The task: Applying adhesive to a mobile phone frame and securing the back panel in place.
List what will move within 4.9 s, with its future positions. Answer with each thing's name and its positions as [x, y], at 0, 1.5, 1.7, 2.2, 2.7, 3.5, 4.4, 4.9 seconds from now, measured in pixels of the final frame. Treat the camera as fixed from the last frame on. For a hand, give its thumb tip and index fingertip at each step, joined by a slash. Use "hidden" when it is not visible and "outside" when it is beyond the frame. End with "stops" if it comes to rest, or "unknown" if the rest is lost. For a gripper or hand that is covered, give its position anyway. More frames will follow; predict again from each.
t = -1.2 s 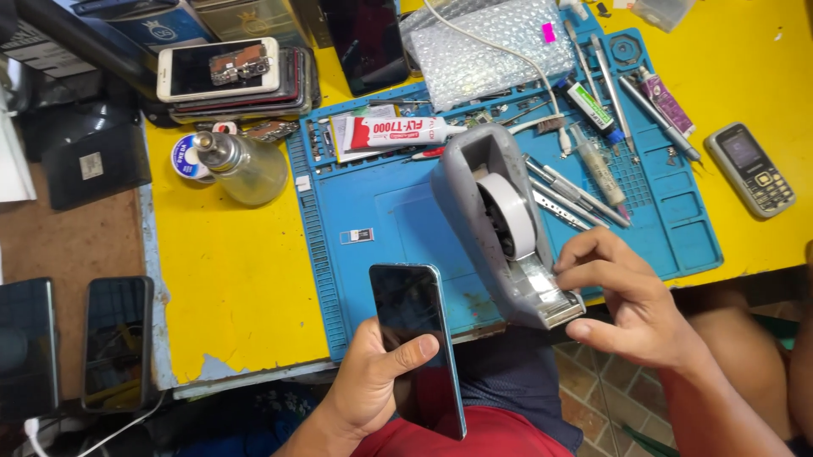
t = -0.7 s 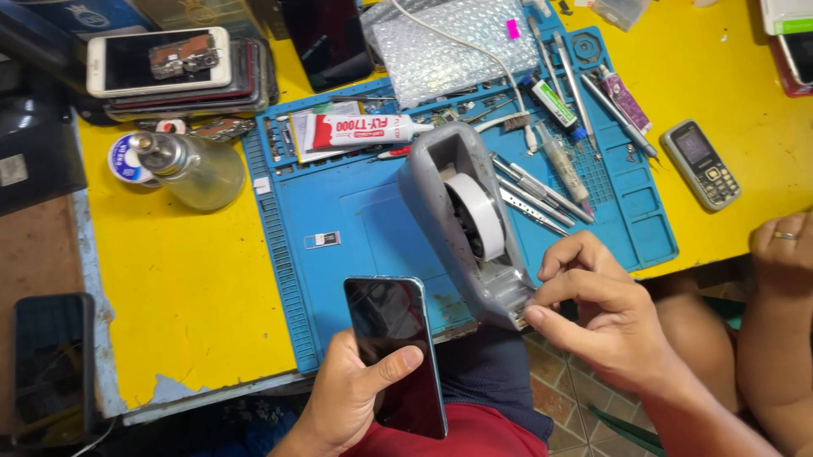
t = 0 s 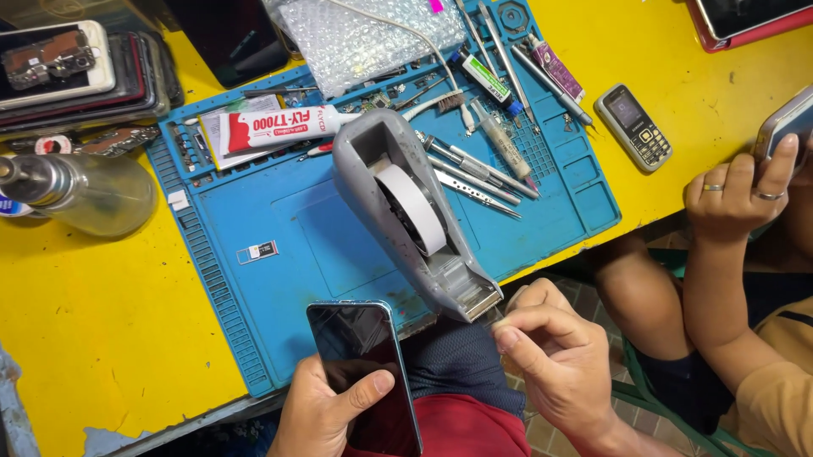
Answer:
black-screen smartphone with light blue frame: [366, 385] [381, 402] [382, 401] [387, 398] [392, 397] [377, 412] [352, 434] [361, 419]
strip of clear tape: [497, 320] [420, 410] [419, 408] [419, 404] [420, 400] [414, 428] hidden hidden
left hand: [394, 371]/[398, 344] [402, 408]/[388, 403] [403, 408]/[392, 395] [407, 408]/[396, 396] [410, 408]/[403, 390] [389, 426]/[391, 408] [344, 441]/[385, 424] [366, 402]/[389, 380]
right hand: [499, 332]/[496, 331] [422, 425]/[433, 418] [419, 425]/[432, 417] [419, 420]/[431, 414] [421, 403]/[442, 407] [422, 432]/[430, 439] [347, 444]/[363, 412] [385, 385]/[374, 375]

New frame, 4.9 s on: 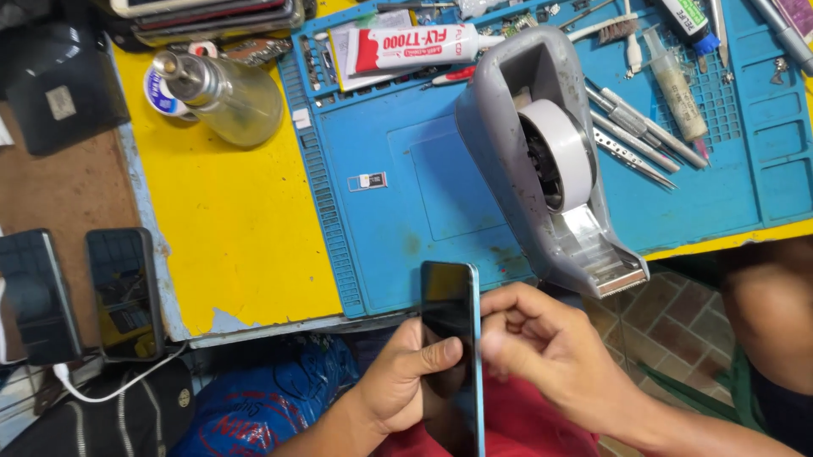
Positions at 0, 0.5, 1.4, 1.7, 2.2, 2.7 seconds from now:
black-screen smartphone with light blue frame: [451, 362] [458, 333] [453, 328] [450, 336] [428, 339] [450, 338]
strip of clear tape: hidden hidden hidden hidden [593, 248] [603, 278]
left hand: [459, 347]/[481, 332] [466, 362]/[490, 348] [468, 384]/[470, 348] [458, 400]/[464, 353] [411, 397]/[443, 357] [462, 399]/[470, 342]
right hand: [483, 335]/[471, 323] [486, 315]/[485, 296] [505, 398]/[506, 408] [651, 312]/[645, 247] [632, 304]/[605, 250] [608, 287]/[617, 277]

